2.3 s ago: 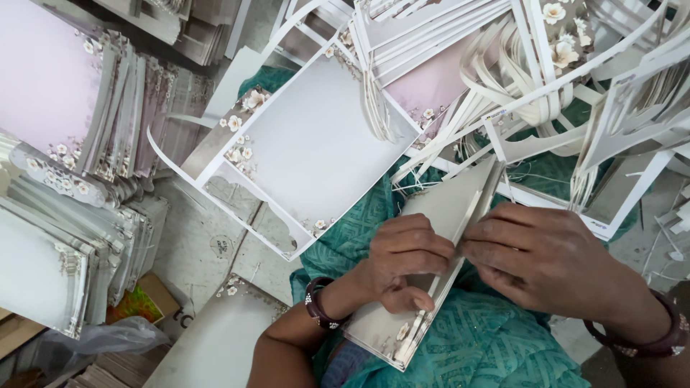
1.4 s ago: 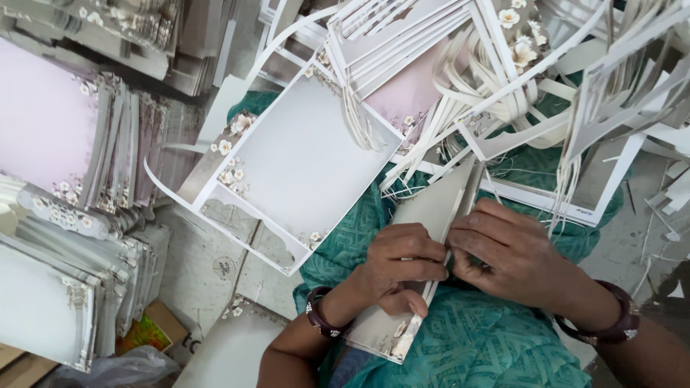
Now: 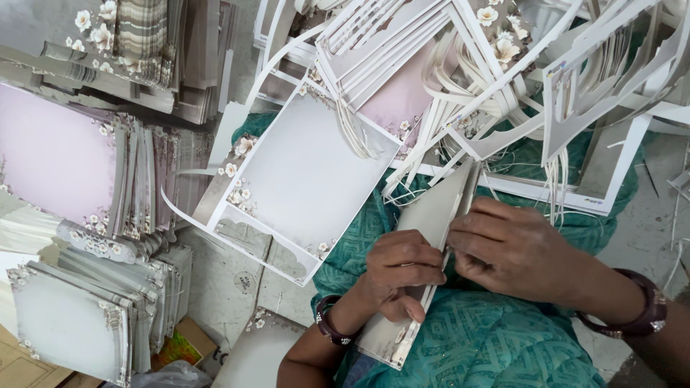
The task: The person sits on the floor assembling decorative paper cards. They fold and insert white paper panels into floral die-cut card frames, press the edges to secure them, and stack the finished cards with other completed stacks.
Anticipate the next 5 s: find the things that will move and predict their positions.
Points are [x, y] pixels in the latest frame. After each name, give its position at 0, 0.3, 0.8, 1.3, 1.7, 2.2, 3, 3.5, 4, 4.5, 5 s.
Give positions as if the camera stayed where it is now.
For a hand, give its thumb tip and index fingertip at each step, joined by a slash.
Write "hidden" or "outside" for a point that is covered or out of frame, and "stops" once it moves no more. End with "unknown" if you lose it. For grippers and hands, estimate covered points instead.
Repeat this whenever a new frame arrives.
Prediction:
stack of pale green floral cards: [420, 262] [416, 255] [415, 255] [415, 251] [415, 254] [416, 258] [414, 257] [394, 256] [392, 256] [398, 259] [399, 259]
left hand: [424, 322]/[440, 279] [417, 311]/[433, 272] [412, 318]/[431, 275] [410, 310]/[429, 269] [407, 314]/[427, 273] [412, 320]/[430, 278] [401, 319]/[421, 279] [359, 310]/[387, 274] [357, 307]/[389, 273] [366, 312]/[399, 277] [377, 315]/[402, 278]
right hand: [456, 252]/[452, 241] [448, 229]/[447, 225] [460, 247]/[449, 233] [446, 221]/[444, 213] [463, 228]/[452, 217] [455, 239]/[454, 230] [458, 196]/[462, 189] [452, 201]/[441, 191] [429, 225]/[422, 211] [442, 237]/[432, 221] [440, 213]/[436, 206]

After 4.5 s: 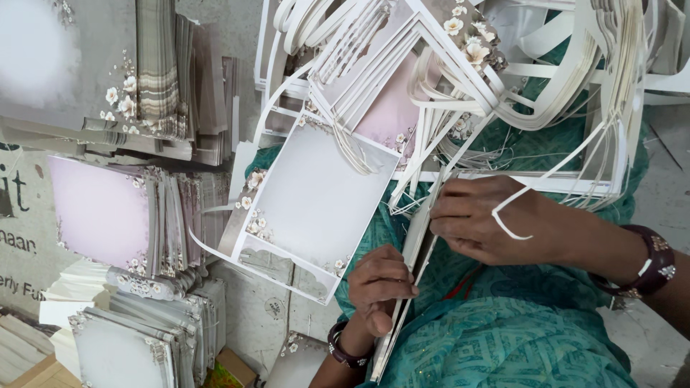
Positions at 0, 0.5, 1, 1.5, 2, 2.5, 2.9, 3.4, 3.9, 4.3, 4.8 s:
stack of pale green floral cards: [410, 272] [411, 271] [392, 275] [397, 276] [409, 276] [437, 205] [440, 192] [398, 277] [365, 260] [356, 264] [365, 265]
left hand: [381, 328]/[414, 289] [393, 329]/[418, 290] [357, 331]/[388, 293] [371, 332]/[398, 297] [389, 335]/[415, 300] [430, 236]/[427, 239] [424, 218]/[429, 221] [361, 292]/[392, 268] [319, 271]/[342, 265] [313, 263]/[339, 259] [328, 274]/[357, 267]
right hand: [452, 244]/[439, 229] [448, 220]/[442, 214] [449, 202]/[436, 195] [436, 236]/[425, 225] [456, 242]/[445, 229] [458, 181]/[456, 176] [512, 86]/[514, 76] [443, 223]/[419, 198] [415, 218]/[405, 189] [374, 201]/[366, 174] [389, 192]/[381, 189]

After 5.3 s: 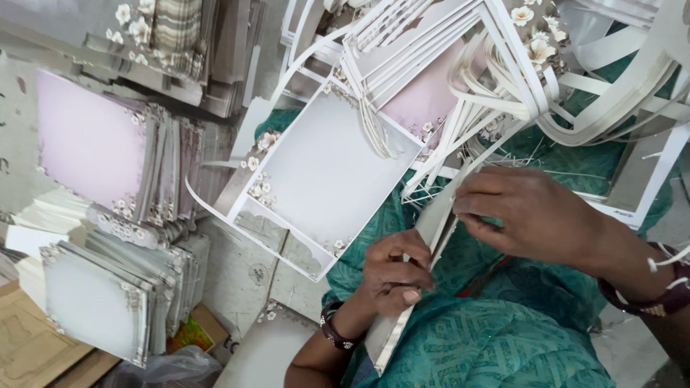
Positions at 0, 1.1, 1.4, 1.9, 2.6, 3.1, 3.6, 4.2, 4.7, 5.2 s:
stack of pale green floral cards: [415, 269] [367, 251] [367, 237] [443, 170] [407, 158] [416, 164] [425, 167] [454, 164] [477, 158] [480, 153]
left hand: [418, 293]/[429, 286] [331, 230]/[357, 230] [322, 226]/[348, 207] [374, 177]/[383, 154] [369, 191]/[353, 168] [381, 202]/[367, 179] [392, 206]/[382, 186] [415, 200]/[406, 181] [424, 201]/[414, 178] [431, 200]/[416, 175]
right hand: [467, 222]/[461, 211] [396, 199]/[378, 156] [406, 185]/[397, 168] [523, 113]/[508, 120] [491, 140]/[485, 119] [522, 166]/[520, 154] [515, 168]/[512, 166] [538, 175]/[537, 162] [588, 189]/[582, 183] [590, 199]/[586, 193]

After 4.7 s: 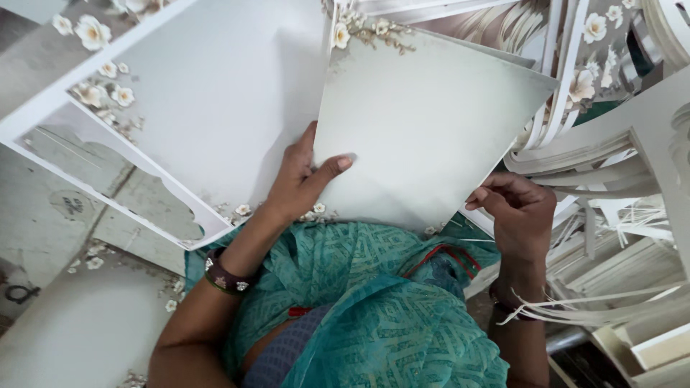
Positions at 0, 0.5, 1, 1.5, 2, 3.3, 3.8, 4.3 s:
stack of pale green floral cards: [418, 129] [426, 128] [436, 124] [422, 117] [381, 116] [389, 151] [368, 117] [368, 117]
single pale green floral card: hidden hidden hidden hidden hidden [392, 154] [423, 122] [408, 116]
left hand: [349, 158]/[341, 122] [358, 160]/[344, 118] [362, 156]/[344, 104] [359, 144]/[344, 101] [339, 144]/[328, 122] [482, 141]/[485, 82] [484, 173]/[493, 94] [422, 204]/[450, 154]
right hand: [481, 188]/[479, 182] [480, 199]/[481, 192] [482, 194]/[486, 190] [481, 172]/[476, 163] [456, 150]/[459, 133] [451, 205]/[452, 200] [481, 165]/[473, 162] [454, 179]/[448, 182]

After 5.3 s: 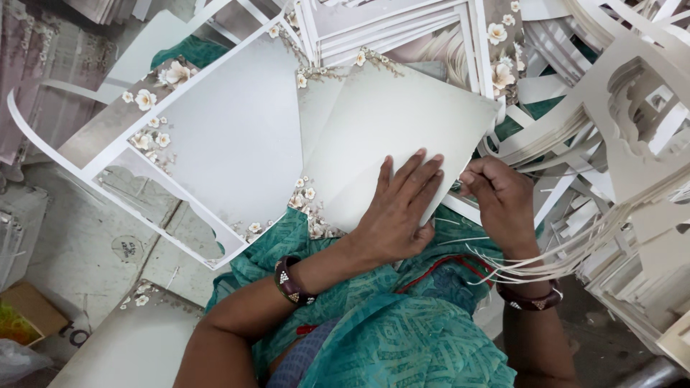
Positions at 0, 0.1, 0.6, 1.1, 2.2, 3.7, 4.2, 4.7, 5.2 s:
stack of pale green floral cards: [356, 149] [356, 149] [356, 149] [356, 149] [378, 143] [370, 155] [374, 155] stops
single pale green floral card: [397, 151] [397, 150] [397, 149] [392, 148] [284, 142] [295, 147] stops
left hand: [424, 227]/[438, 175] [424, 227]/[438, 175] [423, 227]/[437, 175] [418, 221]/[432, 166] [360, 181]/[385, 146] [386, 86]/[398, 68] [383, 92]/[398, 72] [385, 92]/[396, 74] [391, 97]/[399, 84]
right hand: [468, 172]/[465, 174] [475, 171]/[473, 173] [462, 180]/[459, 177] [562, 147]/[553, 150] [415, 159]/[421, 154] [403, 195]/[413, 176] stops

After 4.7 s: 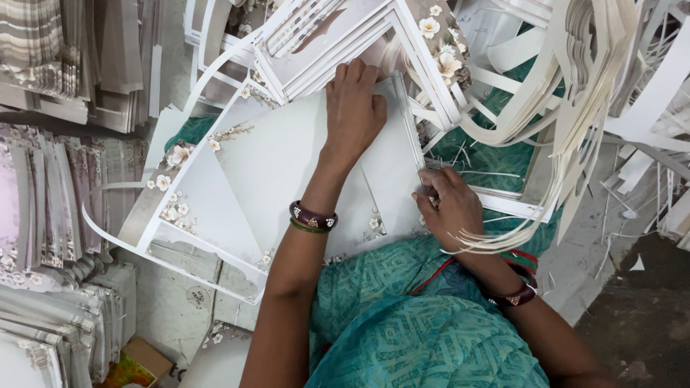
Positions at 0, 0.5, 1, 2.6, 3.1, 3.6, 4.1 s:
left hand: [373, 101]/[378, 81] [376, 105]/[378, 92] [390, 97]/[393, 86] [448, 95]/[432, 68] [404, 84]/[399, 59] [375, 86]/[378, 72] [373, 93]/[378, 80]
right hand: [416, 196]/[421, 175] [415, 195]/[420, 175] [430, 177]/[429, 171] outside [453, 174]/[450, 162] [417, 188]/[420, 166] [403, 144]/[405, 117]

